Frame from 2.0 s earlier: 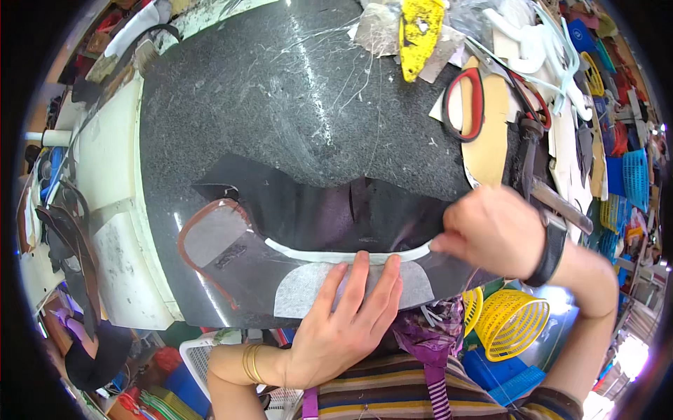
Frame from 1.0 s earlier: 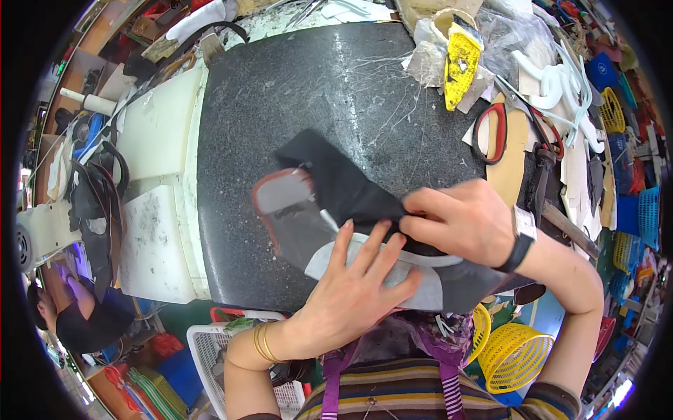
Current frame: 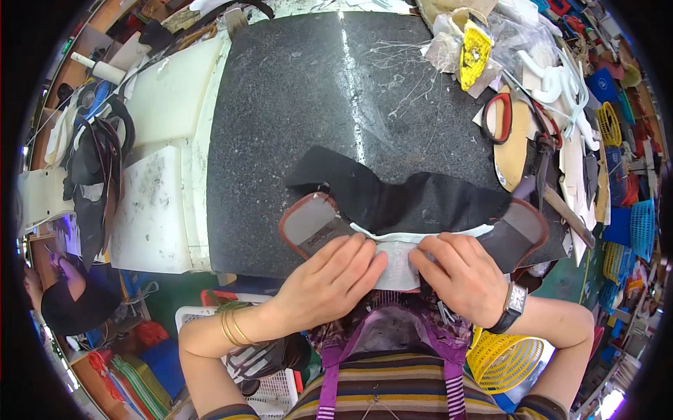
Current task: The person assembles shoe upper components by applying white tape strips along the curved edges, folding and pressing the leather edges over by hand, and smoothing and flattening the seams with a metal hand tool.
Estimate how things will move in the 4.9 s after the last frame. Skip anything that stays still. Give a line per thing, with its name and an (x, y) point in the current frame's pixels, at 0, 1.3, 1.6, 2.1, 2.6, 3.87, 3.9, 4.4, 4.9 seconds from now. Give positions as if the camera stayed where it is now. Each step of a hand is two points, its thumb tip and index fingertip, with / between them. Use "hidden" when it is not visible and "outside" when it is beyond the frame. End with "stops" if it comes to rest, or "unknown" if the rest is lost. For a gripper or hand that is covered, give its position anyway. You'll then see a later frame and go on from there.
black and brown leather shoe upper: (410, 229) (416, 245) (419, 256) (408, 252) (412, 263) stops
left hand: (360, 283)/(377, 254) (419, 300)/(418, 274) (356, 292)/(376, 262) (353, 294)/(369, 263) (333, 301)/(340, 254) (319, 190)/(326, 215) (321, 181)/(324, 214) (349, 193)/(310, 215) (348, 215)/(335, 201)
right hand: (432, 282)/(418, 253) (444, 274)/(441, 250) (428, 285)/(431, 255) (415, 281)/(416, 255) (382, 293)/(384, 279) (357, 281)/(364, 272) (355, 282)/(363, 273) (351, 278)/(360, 267) (357, 283)/(361, 274)

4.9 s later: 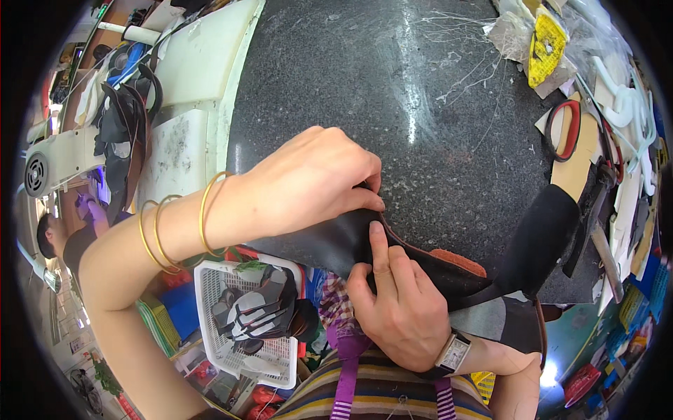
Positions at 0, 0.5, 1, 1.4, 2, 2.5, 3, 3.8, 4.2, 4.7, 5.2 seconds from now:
black and brown leather shoe upper: (433, 273) (434, 270) (434, 278) (440, 274) (421, 256) (404, 243) (394, 258) (400, 261) (398, 260) (402, 252) (401, 256)
left hand: (375, 207)/(363, 189) (346, 249)/(366, 223) (355, 301)/(384, 233) (406, 343)/(448, 293) (422, 309)/(461, 273) (398, 298)/(428, 267) (460, 305)/(485, 272) (462, 297)/(481, 277) (460, 294)/(486, 267) (460, 296)/(489, 266) (466, 333)/(495, 290)
right hand: (371, 282)/(376, 273) (371, 284)/(375, 276) (384, 298)/(391, 274) (403, 339)/(401, 318) (468, 321)/(459, 305) (510, 303)/(496, 284) (527, 281)/(525, 246) (509, 210)/(521, 209) (527, 244)/(532, 236) (519, 225)/(524, 204) (507, 301)/(502, 284)

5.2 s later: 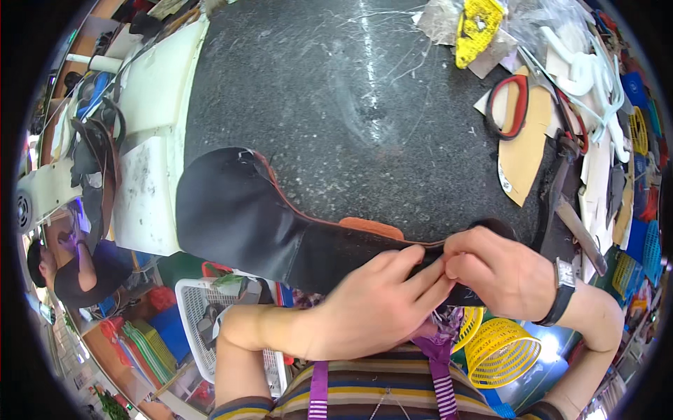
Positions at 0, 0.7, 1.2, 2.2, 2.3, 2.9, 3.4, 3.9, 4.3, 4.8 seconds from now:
black and brown leather shoe upper: (347, 254) (363, 245) (373, 249) (352, 249) (362, 247) (366, 260) (373, 260) (372, 260) (373, 244) (349, 243)
left hand: (427, 323)/(449, 278) (364, 231)/(358, 219) (331, 290)/(362, 267) (281, 274)/(284, 255) (268, 238)/(270, 219) (275, 216)/(275, 202) (281, 223)/(273, 217) (270, 247)/(273, 220) (316, 314)/(320, 258) (304, 295)/(298, 231)
right hand: (464, 288)/(453, 271) (409, 292)/(393, 273) (426, 289)/(405, 276) (350, 318)/(334, 282) (319, 294)/(294, 259) (302, 282)/(295, 258) (302, 282)/(294, 258) (317, 279)/(295, 248) (360, 300)/(341, 262) (342, 264)/(332, 241)

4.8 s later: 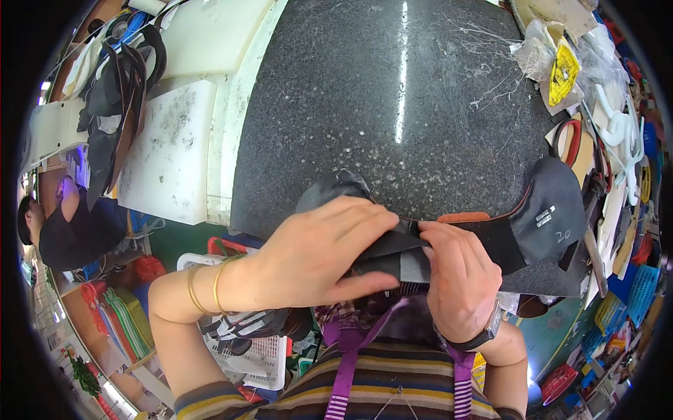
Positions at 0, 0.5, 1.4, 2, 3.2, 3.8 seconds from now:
black and brown leather shoe upper: (442, 236) (450, 241) (444, 246) (448, 246) (275, 419) (52, 226)
left hand: (375, 286)/(395, 216) (355, 250)/(376, 235) (299, 272)/(355, 246) (369, 315)/(397, 250) (187, 379)/(145, 311) (92, 239)/(77, 218)
right hand: (425, 257)/(426, 232) (428, 271)/(419, 235) (433, 293)/(420, 259) (441, 294)/(406, 265) outside (244, 167)/(202, 87)

